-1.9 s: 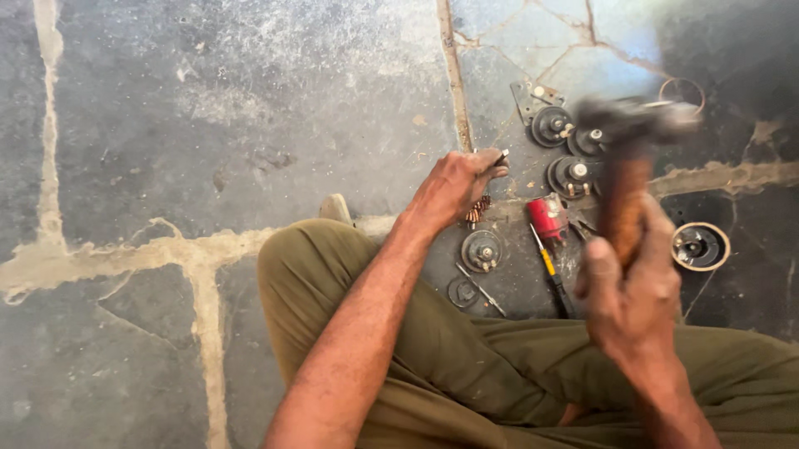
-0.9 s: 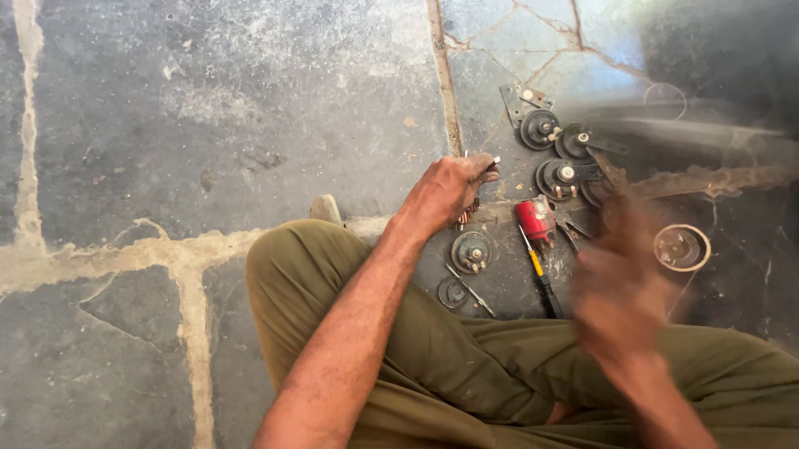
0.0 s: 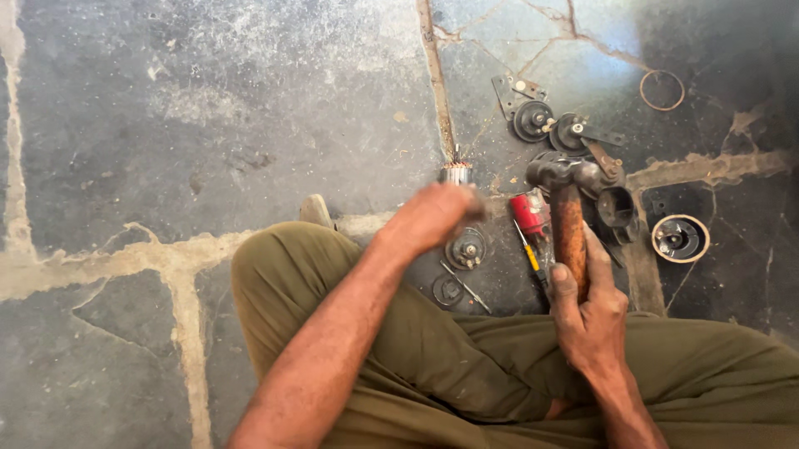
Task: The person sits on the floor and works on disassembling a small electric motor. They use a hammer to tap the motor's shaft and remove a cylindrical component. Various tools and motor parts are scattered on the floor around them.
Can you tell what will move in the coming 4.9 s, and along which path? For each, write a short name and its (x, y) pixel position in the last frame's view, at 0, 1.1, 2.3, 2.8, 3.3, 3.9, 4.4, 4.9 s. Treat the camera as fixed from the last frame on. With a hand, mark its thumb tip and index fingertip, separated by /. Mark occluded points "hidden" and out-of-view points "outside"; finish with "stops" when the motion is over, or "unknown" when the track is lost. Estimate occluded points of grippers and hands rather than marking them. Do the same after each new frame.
ball-peen hammer with wooden handle: (568, 231) (572, 225) (566, 229) (564, 230) (553, 234) (549, 182) (574, 188) (551, 208)
thin metal punch rod: hidden (450, 142) (464, 153) (461, 153) (464, 151) (467, 158) (459, 144) (407, 172)
left hand: (470, 212)/(484, 205) (462, 147)/(458, 147) (473, 162)/(466, 154) (472, 161)/(462, 152) (476, 162)/(465, 155) (474, 166)/(471, 153) (474, 152)/(462, 144) (407, 175)/(400, 164)
right hand: (560, 264)/(584, 224) (563, 261)/(582, 225) (557, 264)/(579, 224) (556, 265)/(579, 223) (546, 267)/(570, 221) (550, 229)/(582, 176) (564, 221)/(587, 183) (550, 210)/(539, 207)

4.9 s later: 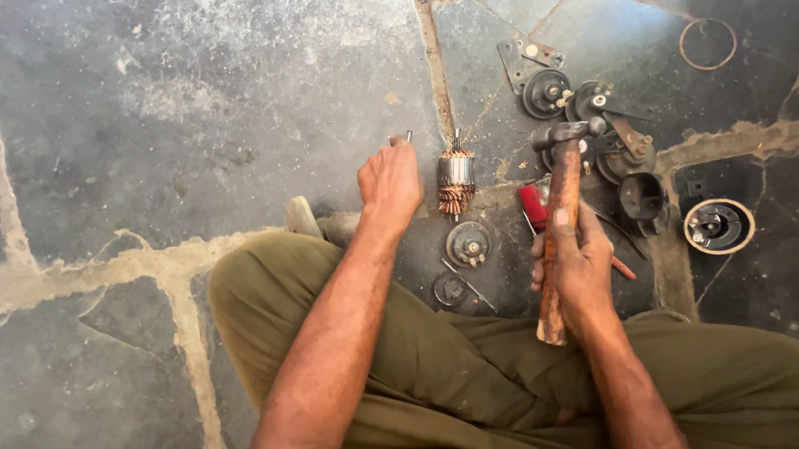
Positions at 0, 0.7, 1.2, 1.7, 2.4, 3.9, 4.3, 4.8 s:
ball-peen hammer with wooden handle: (563, 206) (564, 200) (564, 200) (560, 203) (552, 206) (638, 228) (626, 232) (659, 280)
motor armature with copper windings: (456, 181) (495, 153) (505, 150) (483, 177) (492, 171) (497, 132) (501, 144) (515, 144)
left hand: (403, 162)/(395, 149) (505, 177)/(480, 131) (518, 172)/(493, 124) (505, 168)/(464, 165) (502, 144)/(487, 180) (484, 93)/(514, 110) (494, 92)/(521, 131) (514, 97)/(533, 145)
right hand: (560, 210)/(549, 202) (563, 203)/(548, 203) (564, 203)/(549, 197) (560, 202)/(546, 198) (552, 209)/(540, 207) (594, 275)/(616, 242) (589, 264)/(639, 231) (602, 292)/(642, 274)

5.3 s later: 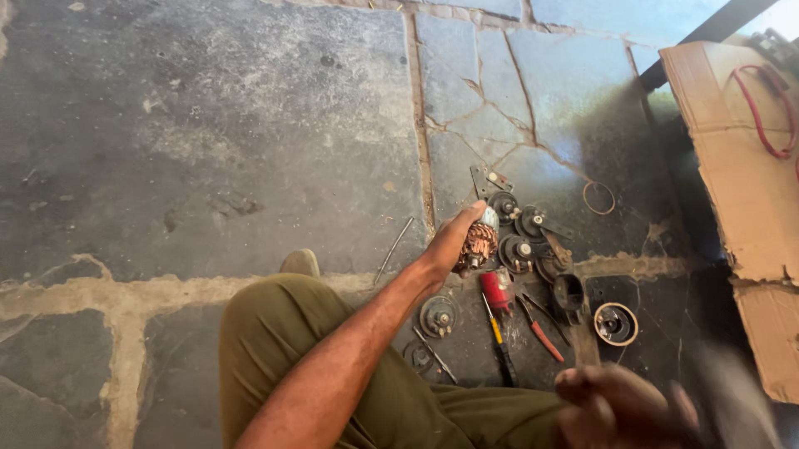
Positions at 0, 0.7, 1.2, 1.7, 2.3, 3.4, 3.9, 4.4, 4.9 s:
ball-peen hammer with wooden handle: (687, 412) (547, 343) (545, 345) (537, 343) (554, 333) (526, 323) (525, 320) (528, 319) (537, 317)
motor armature with copper windings: (481, 238) (480, 242) (487, 253) (487, 258) (484, 243) (430, 275) (430, 275) (431, 277) (433, 271)
left hand: (478, 203)/(491, 233) (476, 207)/(498, 222) (491, 220)/(515, 231) (492, 224)/(517, 234) (499, 234)/(489, 217) (454, 271)/(418, 259) (427, 244)/(399, 228) (414, 265)/(457, 251) (444, 302)/(422, 259)
right hand: (617, 387)/(591, 359) (523, 352)/(557, 341) (524, 356)/(563, 343) (520, 356)/(558, 339) (529, 348)/(569, 331) (533, 315)/(517, 320) (532, 313)/(517, 318) (535, 314)/(517, 318) (539, 312)/(523, 314)

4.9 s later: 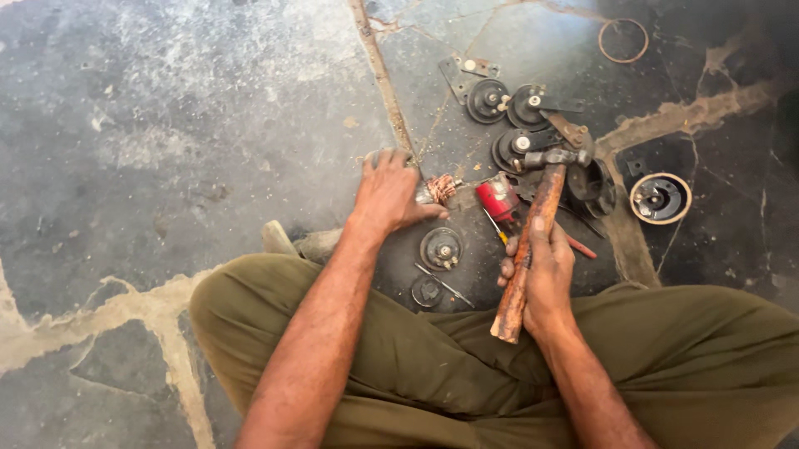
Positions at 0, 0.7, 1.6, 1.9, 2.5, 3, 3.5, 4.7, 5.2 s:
ball-peen hammer with wooden handle: (539, 224) (534, 209) (472, 210) (564, 179) (497, 191) (517, 189) (528, 188) (512, 196) (517, 195)
motor armature with copper windings: (426, 193) (428, 191) (427, 177) (423, 175) (421, 179) (426, 185) (410, 151) (418, 183) (411, 179)
left hand: (440, 225)/(411, 182) (422, 231)/(409, 171) (430, 209)/(402, 160) (427, 213)/(398, 162) (422, 215)/(395, 165) (438, 210)/(419, 177) (382, 109)/(427, 137) (431, 208)/(404, 169) (434, 184)/(392, 167)
right hand: (539, 219)/(525, 223) (520, 222)/(541, 187) (470, 218)/(493, 182) (522, 224)/(556, 186) (480, 213)/(510, 171) (504, 203)/(520, 181) (514, 200)/(523, 182) (492, 228)/(515, 195) (504, 208)/(507, 200)

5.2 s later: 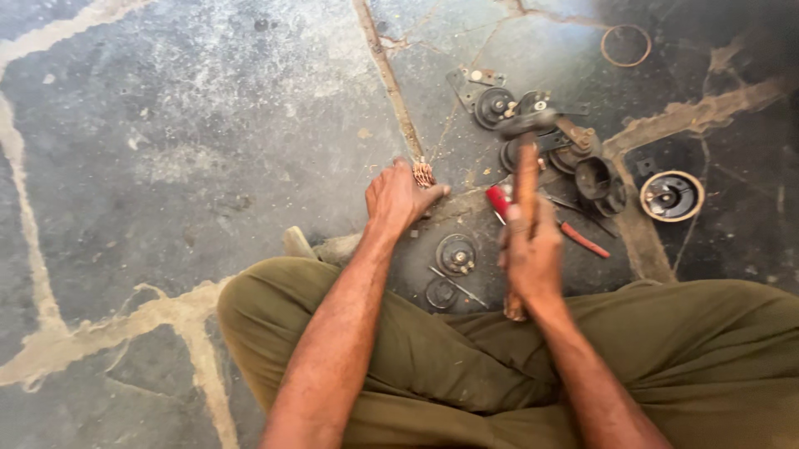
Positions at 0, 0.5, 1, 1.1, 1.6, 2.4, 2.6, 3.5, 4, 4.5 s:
ball-peen hammer with wooden handle: (526, 193) (550, 187) (537, 192) (540, 193) (544, 195) (543, 195) (544, 196) (558, 191) (493, 211) (702, 271)
thin metal punch rod: hidden hidden (391, 175) (392, 177) (435, 147) (429, 154) (428, 153) (441, 166) (444, 170) (449, 170)
left hand: (446, 188)/(406, 175) (411, 157)/(396, 170) (382, 193)/(379, 184) (389, 194)/(382, 184) (438, 154)/(441, 141) (437, 166)/(437, 156) (440, 162)/(440, 152) (451, 173)/(444, 166) stops
right hand: (513, 206)/(517, 199) (544, 188)/(533, 199) (535, 191)/(524, 195) (536, 192)/(525, 196) (538, 196)/(529, 202) (538, 199)/(528, 201) (539, 199)/(529, 202) (538, 215)/(551, 185) (500, 244)/(515, 187) (513, 253)/(529, 194)

